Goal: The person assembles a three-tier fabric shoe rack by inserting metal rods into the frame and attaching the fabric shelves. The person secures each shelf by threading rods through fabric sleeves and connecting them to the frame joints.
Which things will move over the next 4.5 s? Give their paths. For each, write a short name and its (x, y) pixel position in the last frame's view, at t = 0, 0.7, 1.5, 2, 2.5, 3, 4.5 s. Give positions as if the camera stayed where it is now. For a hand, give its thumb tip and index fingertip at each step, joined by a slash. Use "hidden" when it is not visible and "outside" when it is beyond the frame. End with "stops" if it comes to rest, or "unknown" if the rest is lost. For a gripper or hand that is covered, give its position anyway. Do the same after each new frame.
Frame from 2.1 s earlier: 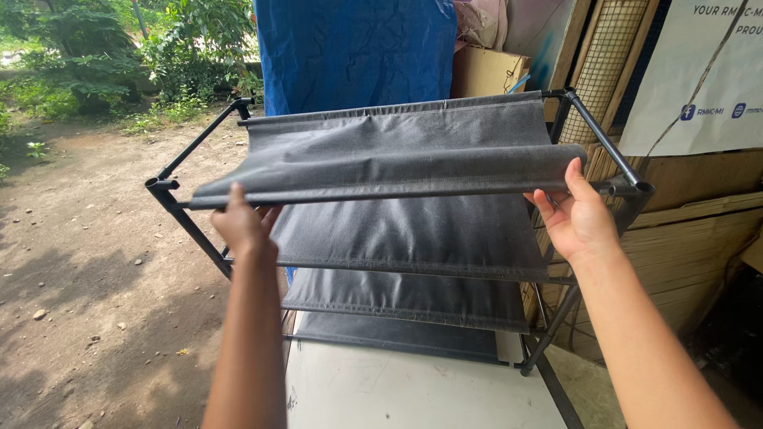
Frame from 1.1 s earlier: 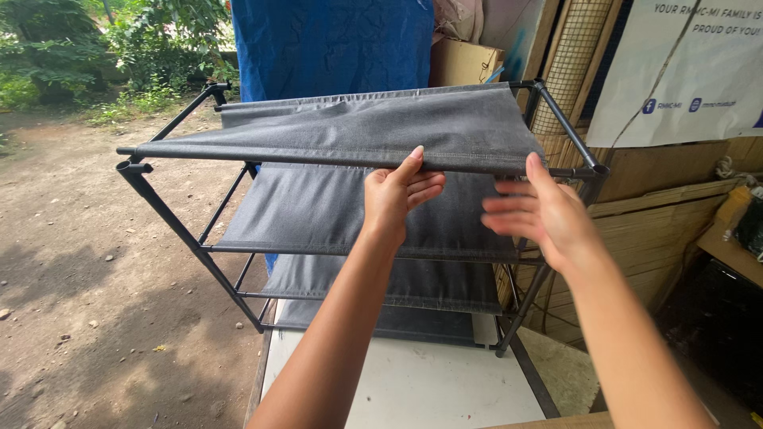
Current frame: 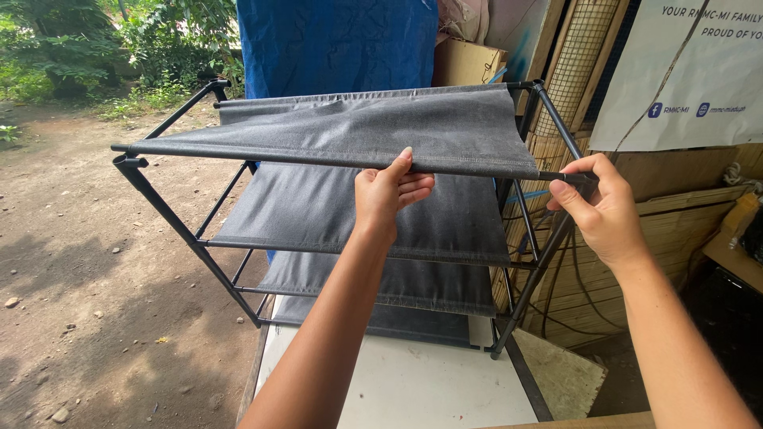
gray fabric shelf with rods: (364, 129) (363, 130) (361, 133) (317, 129) (317, 133) (310, 133) (309, 130)
left hand: (406, 151)/(418, 169) (403, 152)/(415, 168) (408, 156)/(419, 172) (341, 142)/(352, 155) (547, 189)/(528, 173) (527, 183)/(496, 191) (490, 180)/(461, 184)
right hand: (552, 184)/(562, 178) (550, 183)/(560, 178) (538, 180)/(550, 178) (545, 179)/(547, 179) (543, 181)/(544, 180) (573, 149)/(549, 145) (543, 146)/(527, 171)

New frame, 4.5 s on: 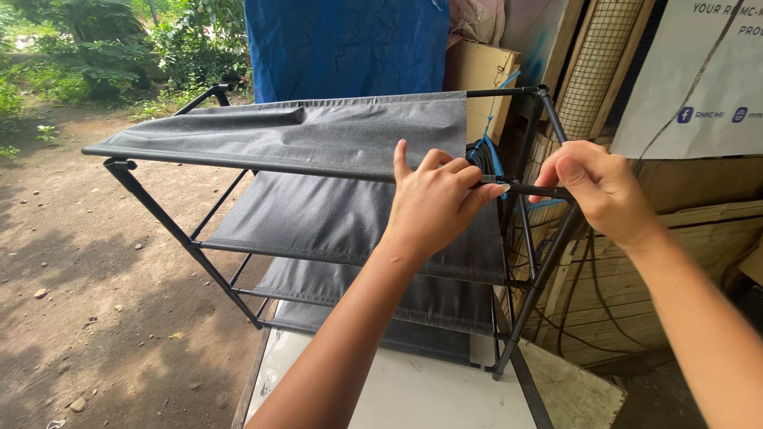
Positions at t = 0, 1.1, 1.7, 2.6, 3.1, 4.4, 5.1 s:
left hand: (502, 192)/(471, 194) (472, 180)/(454, 186) (478, 176)/(460, 183) (442, 129)/(448, 154) (425, 143)/(443, 170) (453, 150)/(470, 162) (439, 156)/(463, 171)
right hand: (560, 157)/(542, 182) (491, 188)/(518, 204) (552, 163)/(544, 188) (569, 155)/(542, 202) (556, 159)/(541, 201) (469, 174)/(504, 185) (596, 77)/(567, 104)

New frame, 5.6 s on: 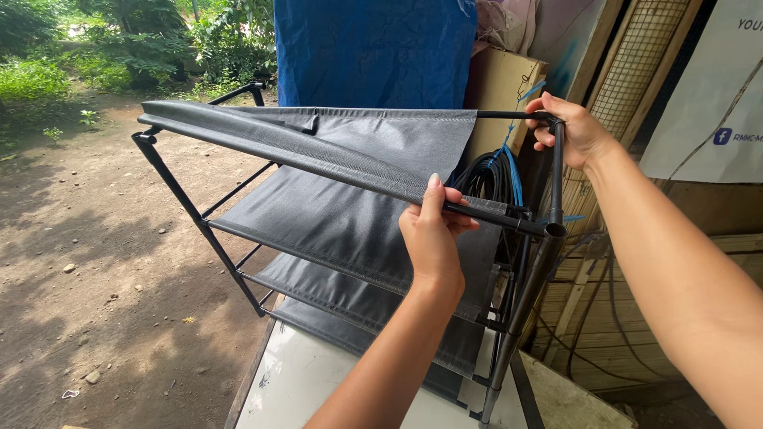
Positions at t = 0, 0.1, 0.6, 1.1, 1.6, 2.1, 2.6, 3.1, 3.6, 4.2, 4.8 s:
black shoe rack frame with fabric tiers: (364, 260) (359, 261) (357, 262) (353, 255) (392, 264) (388, 254) (394, 255) (397, 252) (410, 248) (418, 251) (405, 258)
gray fabric shelf with rods: (334, 145) (331, 144) (322, 153) (304, 156) (313, 148) stops
left hand: (433, 179)/(457, 200) (429, 181)/(453, 201) (431, 181)/(457, 203) (442, 156)/(465, 175) (317, 199)/(308, 198) (346, 211)/(362, 217) (370, 232)/(384, 235) (370, 242)/(390, 247) (407, 231)/(411, 246) (241, 123)/(255, 156) (306, 121)/(344, 183)
right hand: (544, 88)/(527, 110) (543, 89)/(521, 110) (540, 86)/(535, 111) (588, 167)/(560, 178) (603, 167)/(602, 167) (616, 158)/(626, 178) (642, 118)/(634, 121) (580, 176)/(630, 178) (454, 222)/(441, 224) (475, 226)/(463, 226) (489, 197)/(478, 202)

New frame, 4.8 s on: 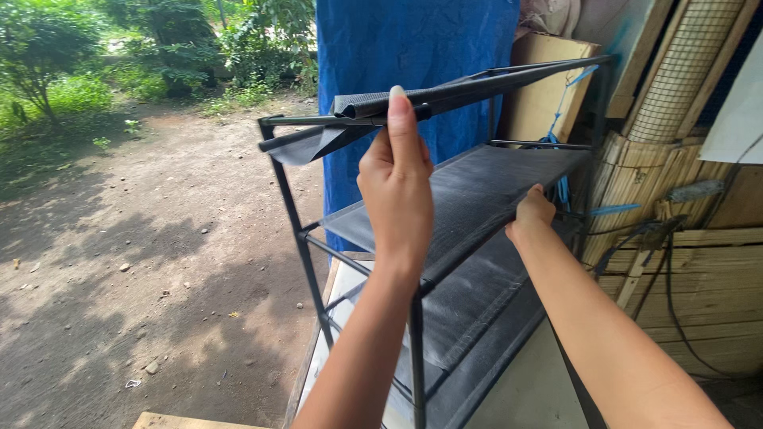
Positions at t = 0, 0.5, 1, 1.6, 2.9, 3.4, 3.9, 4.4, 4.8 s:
black shoe rack frame with fabric tiers: (459, 244) (419, 264) (442, 262) (450, 252) (464, 271) (462, 257) (456, 249) (469, 242) (476, 261)
gray fabric shelf with rods: (423, 101) (423, 101) (423, 101) (483, 127) (497, 141) (493, 130) (476, 120) (484, 120) (491, 126)
left hand: (394, 98)/(423, 161) (518, 146)/(533, 189) (589, 169)/(578, 171) (506, 115)/(532, 138) (387, 145)/(388, 178) (406, 142)/(404, 159) (408, 127)/(403, 144) (404, 132)/(405, 145) (419, 142)/(420, 158)
right hand: (542, 184)/(528, 190) (519, 154)/(495, 159) (604, 180)/(561, 199) (611, 149)/(573, 175) (630, 137)/(616, 163) (585, 128)/(581, 150) (573, 123)/(565, 142) (566, 108)/(561, 129) (579, 118)/(581, 147)

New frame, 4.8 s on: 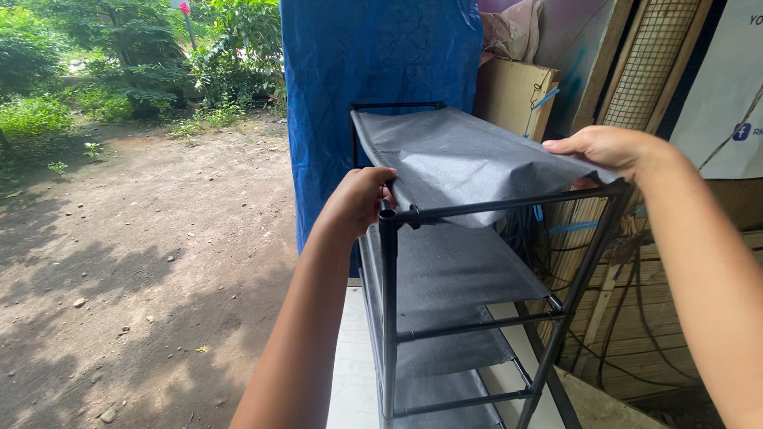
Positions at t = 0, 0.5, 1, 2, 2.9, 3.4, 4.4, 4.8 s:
black shoe rack frame with fabric tiers: (453, 286) (446, 285) (441, 282) (447, 286) (437, 282) (453, 284) (436, 266) (427, 249)
gray fabric shelf with rods: (459, 157) (452, 161) (457, 156) (450, 167) (432, 158) (448, 158) (459, 151) (452, 139)
left hand: (391, 171)/(393, 186) (379, 166)/(380, 182) (377, 161)/(380, 177) (367, 165)/(376, 191) (355, 152)/(362, 154) (406, 186)/(417, 190) (522, 183)/(522, 202) (588, 182)/(561, 184)
right hand: (543, 144)/(547, 171) (525, 149)/(525, 172) (462, 217)/(471, 243) (382, 259)/(368, 270) (556, 213)/(530, 218) (576, 184)/(549, 193) (552, 261)/(526, 300) (615, 257)/(587, 308)

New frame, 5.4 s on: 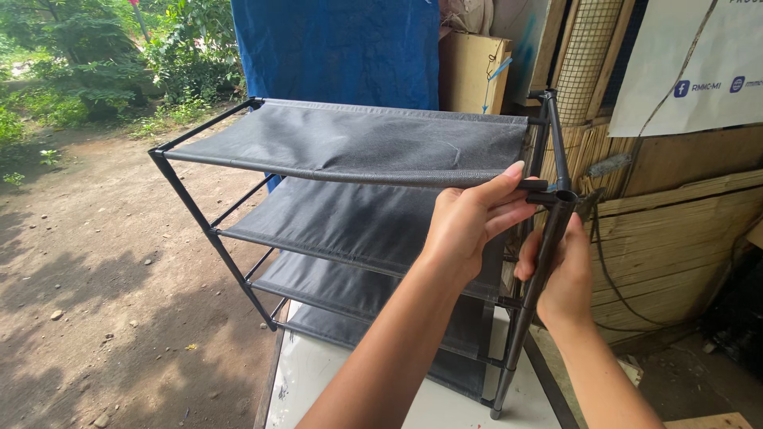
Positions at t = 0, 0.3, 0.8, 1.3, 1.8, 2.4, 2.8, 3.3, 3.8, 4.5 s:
gray fabric shelf with rods: (364, 143) (360, 142) (354, 142) (359, 144) (357, 145) (356, 144) (341, 141) stops
left hand: (516, 168)/(526, 183) (505, 173)/(517, 182) (495, 174)/(508, 180) (496, 177)/(508, 180) (500, 182)/(509, 191) (462, 162)/(494, 189) (418, 154)/(449, 175) (539, 152)/(517, 178) (509, 165)/(485, 196) (496, 157)/(480, 200)
right hand: (578, 214)/(537, 241) (554, 199)/(572, 172) (533, 203)/(529, 196) (518, 202)/(545, 198) (517, 200)/(548, 201) (518, 197)/(530, 194) (519, 193)/(532, 193) (520, 198)/(533, 196) (559, 175)/(530, 191) (549, 145)/(527, 152)

